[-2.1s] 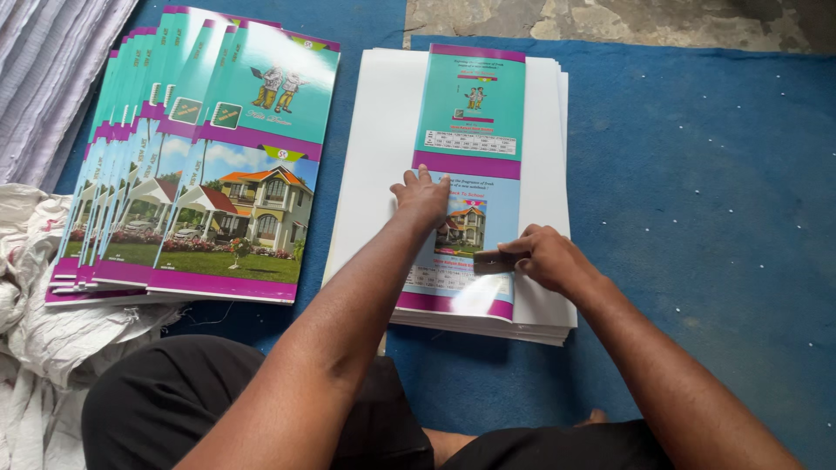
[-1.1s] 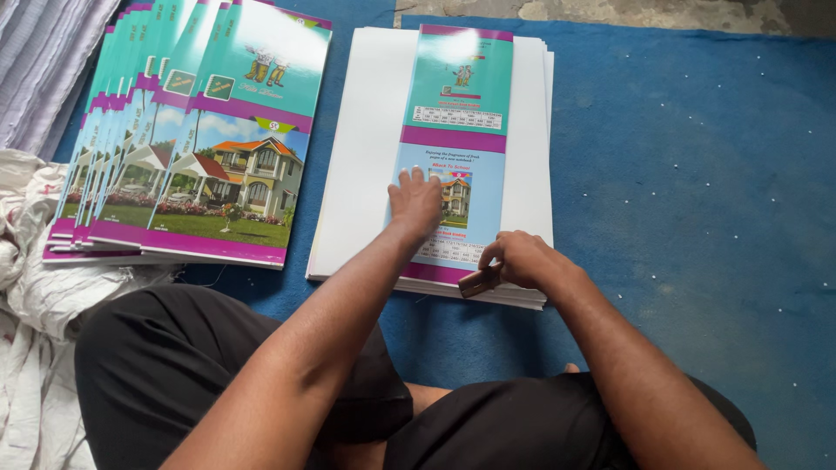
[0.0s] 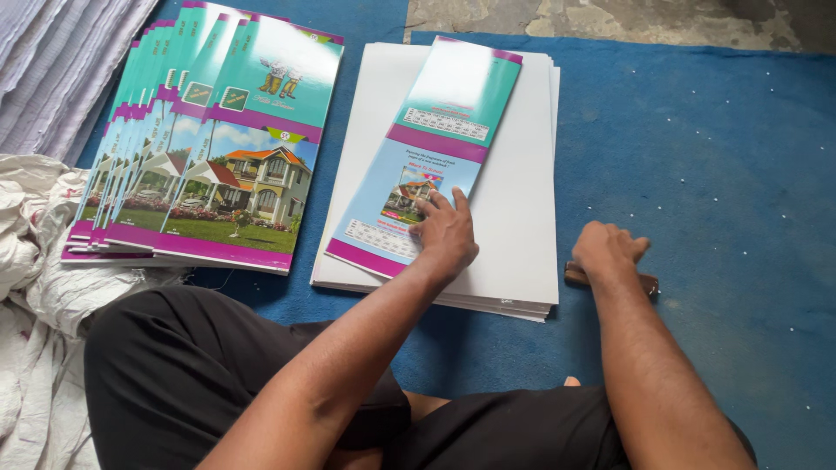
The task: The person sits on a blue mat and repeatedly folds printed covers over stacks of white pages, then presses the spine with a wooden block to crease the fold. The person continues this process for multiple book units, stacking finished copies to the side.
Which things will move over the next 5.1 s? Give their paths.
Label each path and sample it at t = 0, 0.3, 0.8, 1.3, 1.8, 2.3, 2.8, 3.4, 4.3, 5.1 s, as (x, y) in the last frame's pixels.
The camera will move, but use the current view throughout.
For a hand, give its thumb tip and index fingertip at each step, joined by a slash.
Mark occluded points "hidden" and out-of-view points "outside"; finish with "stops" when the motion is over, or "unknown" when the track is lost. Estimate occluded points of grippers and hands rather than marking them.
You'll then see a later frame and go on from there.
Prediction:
dark wooden block: (611, 278) (629, 294) stops
printed notebook cover sheet: (432, 153) (432, 144) (416, 123) (375, 97) (302, 115) (279, 120) (271, 139) stops
printed notebook cover sheet: (481, 189) (481, 189) (481, 189) (481, 189) (481, 189) (481, 189) (481, 189) (430, 167) (426, 165) (439, 168)
left hand: (465, 243)/(454, 187) (453, 220)/(454, 197) (416, 193)/(415, 178) (356, 151)/(358, 141) (267, 151)/(269, 120) (229, 161)/(234, 132) (215, 176)/(213, 158) (231, 167)/(228, 144) (347, 191)/(330, 186) (371, 213)/(363, 216)
right hand: (584, 248)/(587, 246) (536, 234)/(562, 236) (547, 255)/(580, 246) (594, 285)/(617, 272) (584, 247)/(604, 240) (543, 245)/(559, 243) (537, 247)/(559, 248) (530, 243)/(555, 241) (552, 215)/(571, 212) (562, 227)/(589, 205)

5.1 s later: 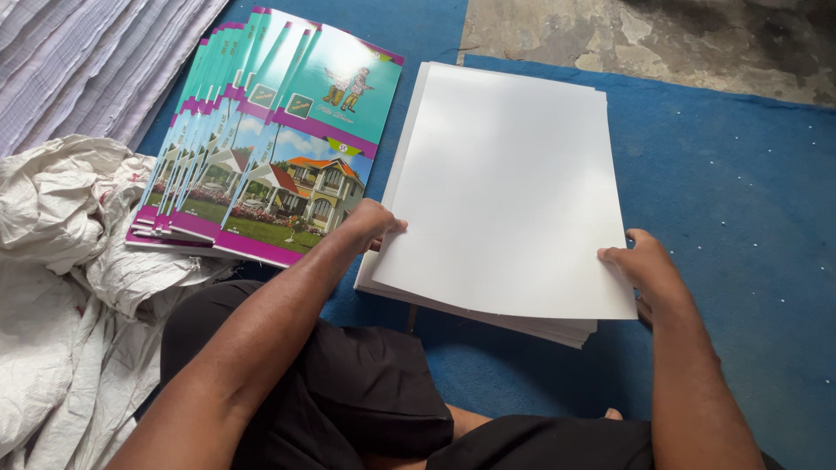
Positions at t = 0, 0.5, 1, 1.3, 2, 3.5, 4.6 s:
printed notebook cover sheet: (507, 187) (536, 189) (562, 192) (555, 192) (551, 191) (498, 151) (500, 168)
left hand: (406, 224)/(398, 226) (430, 230)/(412, 228) (451, 240)/(434, 207) (455, 241)/(440, 219) (458, 241)/(455, 214) (466, 183)/(464, 198) (447, 210)/(438, 198)
right hand: (600, 254)/(626, 235) (631, 246)/(654, 218) (660, 202)/(662, 193) (625, 191)/(631, 180) (555, 208)/(563, 174) (493, 183)/(524, 140) (487, 202)/(520, 160)

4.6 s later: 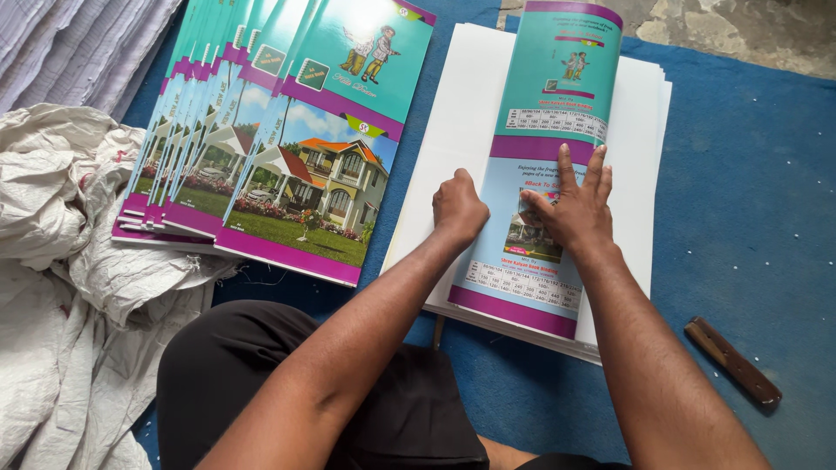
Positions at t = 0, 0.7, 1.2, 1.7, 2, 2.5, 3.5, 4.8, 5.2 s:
dark wooden block: (733, 362) (733, 362) (733, 362) (733, 362) (733, 362) (733, 362) (733, 362) (717, 250) (618, 190)
left hand: (475, 203)/(465, 189) (470, 200)/(466, 187) (498, 200)/(500, 191) (512, 225)/(531, 168) (514, 216)/(529, 181) (511, 212)/(526, 183) (507, 225)/(530, 176) stops
right hand: (521, 196)/(562, 148) (520, 200)/(559, 153) (519, 201)/(558, 157) (537, 190)/(564, 147) (529, 192)/(554, 156) (531, 193)/(554, 158) (705, 306)/(703, 289) (697, 260)/(685, 232) (603, 208)/(591, 179)

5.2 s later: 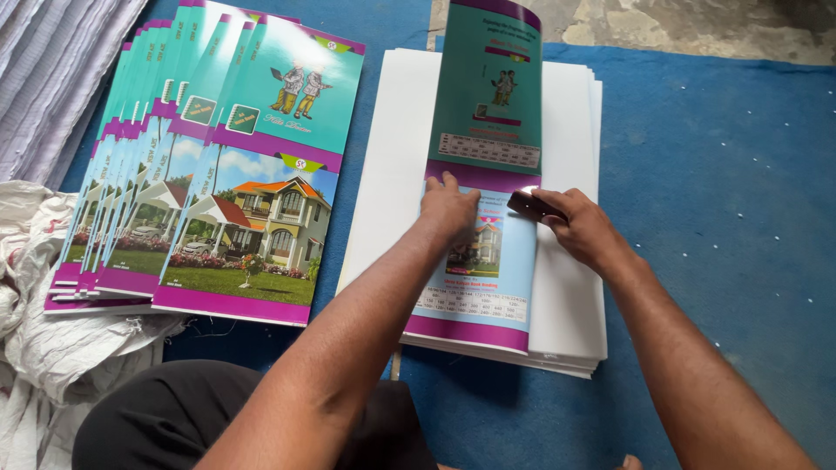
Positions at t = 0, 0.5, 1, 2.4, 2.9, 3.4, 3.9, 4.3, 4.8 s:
dark wooden block: (542, 209) (528, 181) (526, 146) (540, 64) (531, 87) (528, 126) (529, 166) (526, 196) (520, 227)
left hand: (458, 244)/(474, 194) (466, 235)/(476, 198) (462, 235)/(473, 193) (456, 239)/(464, 196) (464, 226)/(465, 189) (457, 228)/(469, 190) (458, 244)/(475, 191) (457, 239)/(474, 193) (451, 252)/(471, 192)
right hand: (548, 220)/(534, 192) (536, 194)/(523, 172) (534, 158)/(523, 137) (545, 79)/(551, 55) (535, 102)/(536, 76) (532, 139)/(531, 116) (533, 177)/(528, 155) (533, 203)/(521, 183) (530, 231)/(514, 212)

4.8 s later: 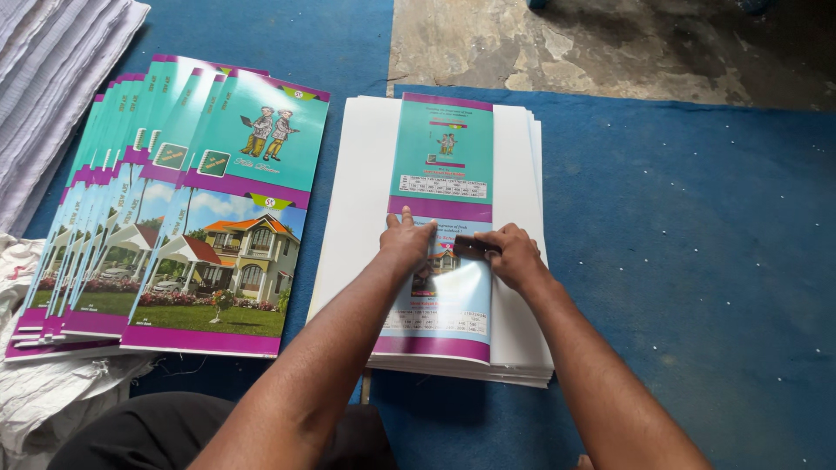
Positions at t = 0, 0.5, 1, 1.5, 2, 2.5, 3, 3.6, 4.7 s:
dark wooden block: (481, 249) (482, 285) (487, 326) (494, 367) (501, 365) (599, 334) (624, 358) stops
printed notebook cover sheet: (439, 217) (441, 220) (442, 222) (442, 222) (439, 219) (428, 222) (407, 213) (382, 187) (261, 170)
left hand: (420, 277)/(436, 220) (421, 277)/(437, 221) (422, 273)/(437, 222) (421, 261)/(419, 237) (438, 274)/(425, 257) (490, 324)/(445, 261) (439, 294)/(419, 259) (388, 251)/(379, 222) (184, 214)/(173, 183)
right hand: (492, 254)/(477, 237) (491, 289)/(474, 273) (494, 325)/(476, 310) (503, 350)/(480, 344) (510, 361)/(495, 341) (590, 317)/(585, 314) (533, 300)/(550, 282) (516, 309)/(541, 300) (510, 309)/(548, 296)

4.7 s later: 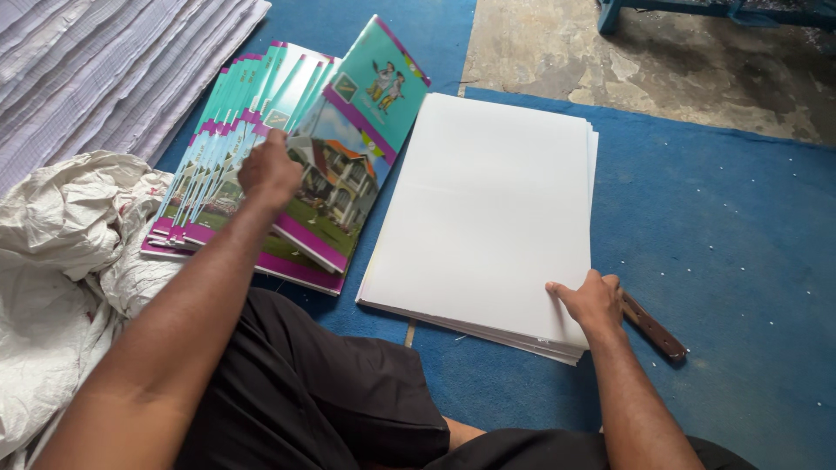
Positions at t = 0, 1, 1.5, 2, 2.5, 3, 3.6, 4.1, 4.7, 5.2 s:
printed notebook cover sheet: (350, 141) (330, 164) stops
printed notebook cover sheet: (486, 211) (486, 211) (486, 211) (490, 210) (491, 209) (496, 211) (513, 213) (537, 214) (535, 212) (531, 194)
left hand: (289, 166)/(285, 142) (278, 202)/(259, 177) (390, 232)/(375, 219) (402, 264)/(380, 236) (402, 261)/(383, 239) (406, 255)/(386, 240) (403, 231)/(401, 228) (428, 258)/(422, 234) (440, 260)/(439, 250) (443, 259)/(453, 240)
right hand: (546, 287)/(581, 282) (547, 290)/(581, 289) (546, 290)/(578, 288) (546, 291)/(570, 286) (547, 290)/(576, 282) (562, 277)/(597, 266) (598, 271)/(615, 259) (625, 250)/(633, 233) (554, 233)/(561, 204) (513, 249)/(518, 217)

